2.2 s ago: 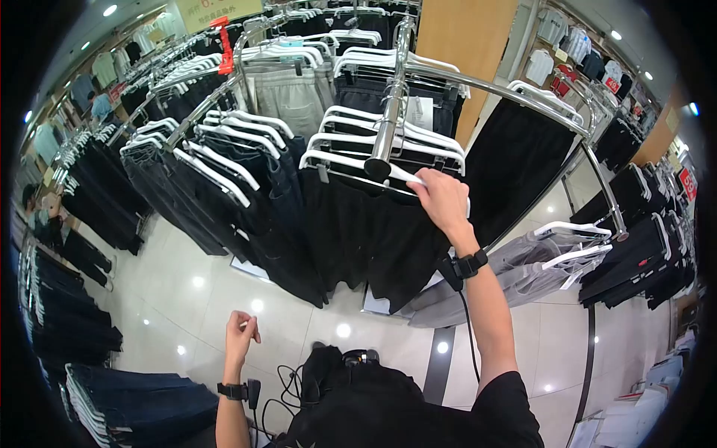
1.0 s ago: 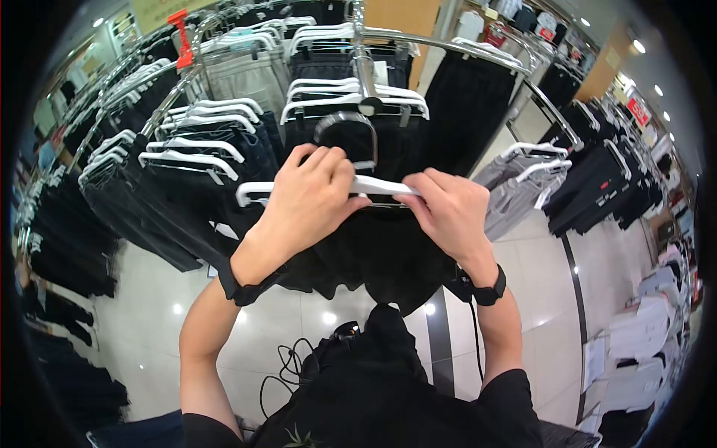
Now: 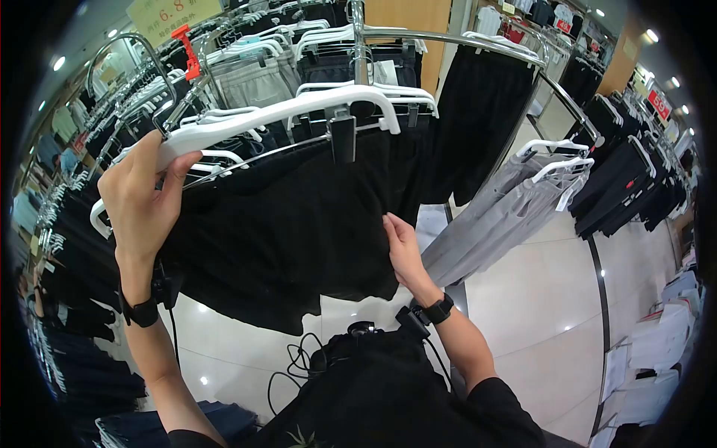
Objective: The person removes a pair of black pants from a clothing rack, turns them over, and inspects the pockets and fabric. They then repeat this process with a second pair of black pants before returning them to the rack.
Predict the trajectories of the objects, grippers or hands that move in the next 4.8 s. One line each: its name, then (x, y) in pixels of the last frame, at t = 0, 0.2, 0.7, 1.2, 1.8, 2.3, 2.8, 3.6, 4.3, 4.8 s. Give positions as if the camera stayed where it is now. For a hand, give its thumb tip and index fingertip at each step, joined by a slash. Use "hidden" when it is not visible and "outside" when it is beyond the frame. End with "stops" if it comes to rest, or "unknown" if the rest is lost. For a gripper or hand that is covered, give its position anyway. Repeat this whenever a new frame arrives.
black pants on white hanger: (291, 230) (291, 220) (270, 212) (235, 202) (211, 198) (209, 196) (206, 198) (222, 192) (250, 186) (221, 260)
left hand: (190, 153)/(165, 135) (180, 145)/(155, 133) (148, 122)/(129, 112) (86, 119)/(76, 102) (55, 129)/(50, 112) (59, 114)/(45, 112) unknown
right hand: (378, 218)/(371, 227) (400, 222)/(382, 218) (379, 249)/(371, 249) (371, 265)/(368, 268) (372, 288)/(371, 290) (379, 278)/(374, 278) (411, 287)/(415, 284) (434, 306)/(442, 309) (444, 292)/(442, 297) (474, 198)/(477, 184)

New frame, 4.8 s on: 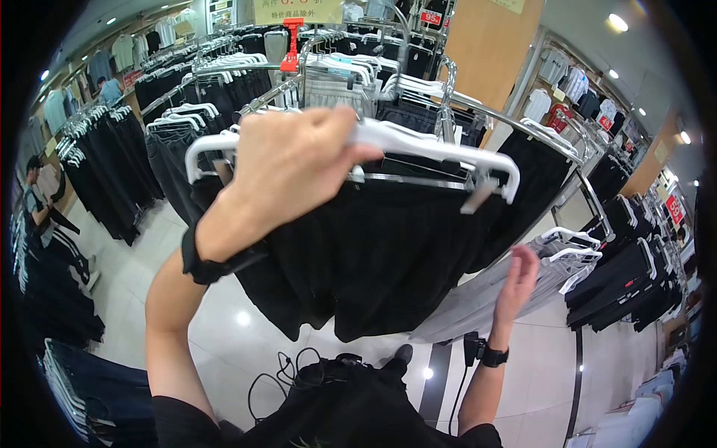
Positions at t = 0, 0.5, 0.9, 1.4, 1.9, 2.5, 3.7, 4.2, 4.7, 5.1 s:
black pants on white hanger: (353, 241) (368, 268) (380, 259) (410, 249) (413, 260) (427, 251) (460, 216) (466, 222) stops
left hand: (374, 151)/(331, 141) (392, 220)/(376, 203) (290, 237)/(271, 217) (330, 242)/(327, 254) (336, 235)/(331, 235) (343, 259)/(337, 235) (332, 278)/(334, 273) (316, 289)/(314, 291) (310, 317)/(310, 310) (278, 328)/(276, 326)
right hand: (514, 259)/(517, 249) (414, 222)/(428, 211) (464, 216)/(482, 210) (517, 203)/(528, 200) (530, 217)/(546, 214) (553, 209)/(565, 207) (611, 167)/(618, 159) (630, 162)/(636, 151) (643, 153)/(648, 137) (645, 150)/(648, 136)

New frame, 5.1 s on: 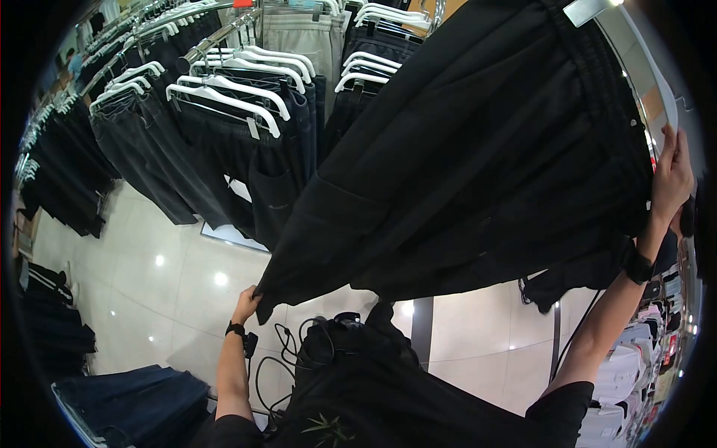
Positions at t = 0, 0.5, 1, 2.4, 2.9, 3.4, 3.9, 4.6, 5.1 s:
black pants on white hanger: (482, 168) (478, 164) (475, 157) (412, 241) (380, 275) (304, 346) (315, 334) (356, 272) (419, 240)
left hand: (261, 295)/(259, 293) (237, 297)/(234, 297) (233, 295)/(232, 299) (390, 219)/(383, 200) (309, 278)/(299, 273) (233, 347)/(236, 367) (319, 329)/(278, 334) (393, 215)/(362, 209) (411, 197)/(385, 187)
right hand: (667, 131)/(669, 117) (663, 133)/(666, 127) (653, 112)/(654, 102) (413, 196)/(428, 190) (419, 322)/(417, 290) (393, 291)/(382, 275) (337, 318)/(325, 294) (372, 268)/(370, 247) (438, 188)/(449, 148)

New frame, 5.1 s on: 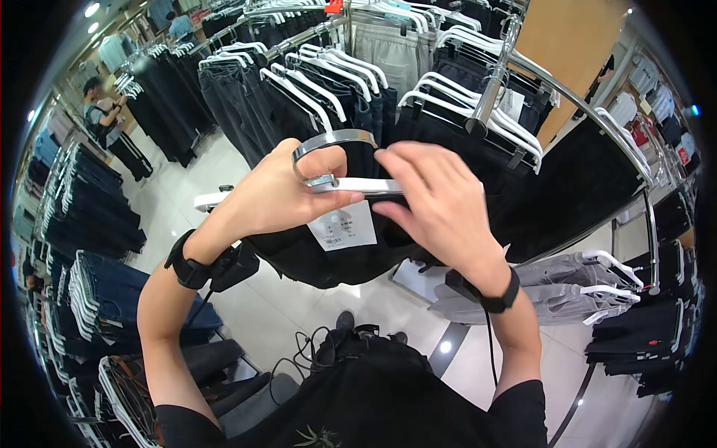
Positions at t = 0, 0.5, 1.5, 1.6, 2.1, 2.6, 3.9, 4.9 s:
black pants on white hanger: (342, 237) (372, 228) (394, 260) (396, 260) (399, 241) (391, 202) (393, 193) (399, 204)
left hand: (351, 200)/(331, 185) (283, 218)/(268, 203) (358, 277)/(337, 260) (358, 273)/(339, 258) (338, 292)/(330, 283) (370, 252)/(376, 253) (296, 229)/(300, 210) (280, 235)/(283, 224)
right hand: (388, 201)/(392, 163) (429, 170)/(444, 165) (455, 202)/(468, 196) (463, 195)/(472, 190) (503, 148)/(513, 132) (478, 104)/(496, 91) (552, 83)/(557, 67) (526, 88)/(529, 70)

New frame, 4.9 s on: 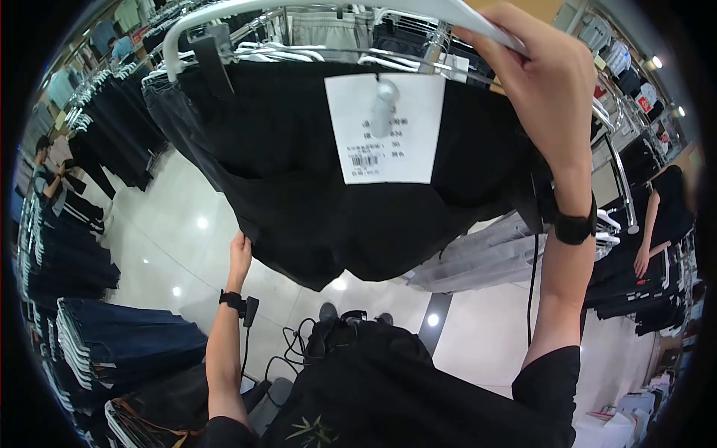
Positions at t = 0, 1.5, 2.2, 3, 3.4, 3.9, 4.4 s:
black pants on white hanger: (358, 179) (426, 158) (368, 229) (340, 254) (346, 262) (356, 269) (361, 276)
left hand: (246, 236)/(247, 225) (283, 287)/(283, 281) (298, 233)/(304, 237) (317, 232)/(327, 232) (367, 252)/(352, 248) (327, 260)/(321, 257) (342, 241)/(344, 235)

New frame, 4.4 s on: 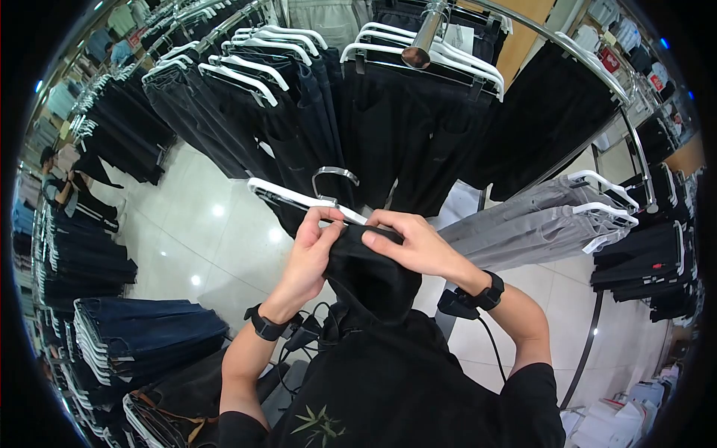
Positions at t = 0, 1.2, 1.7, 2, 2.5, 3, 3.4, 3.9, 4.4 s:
black pants on white hanger: (358, 258) (358, 256) (361, 261) (364, 252) (361, 244) (356, 249) (343, 248) (353, 240) (359, 231)
left hand: (337, 221)/(339, 214) (319, 224)/(348, 228) (356, 223)/(366, 236) (348, 267)/(335, 254) (309, 250)/(316, 236) (290, 217)/(330, 223) (273, 216)/(305, 216) (293, 231)/(310, 233) (331, 258)/(327, 232)
right hand: (366, 233)/(377, 236) (391, 223)/(387, 240) (372, 257)/(371, 249) (383, 227)/(374, 243) (393, 216)/(386, 232) (399, 226)/(386, 239) (379, 252)/(387, 253) (386, 223)/(387, 242) (386, 226)/(397, 242)

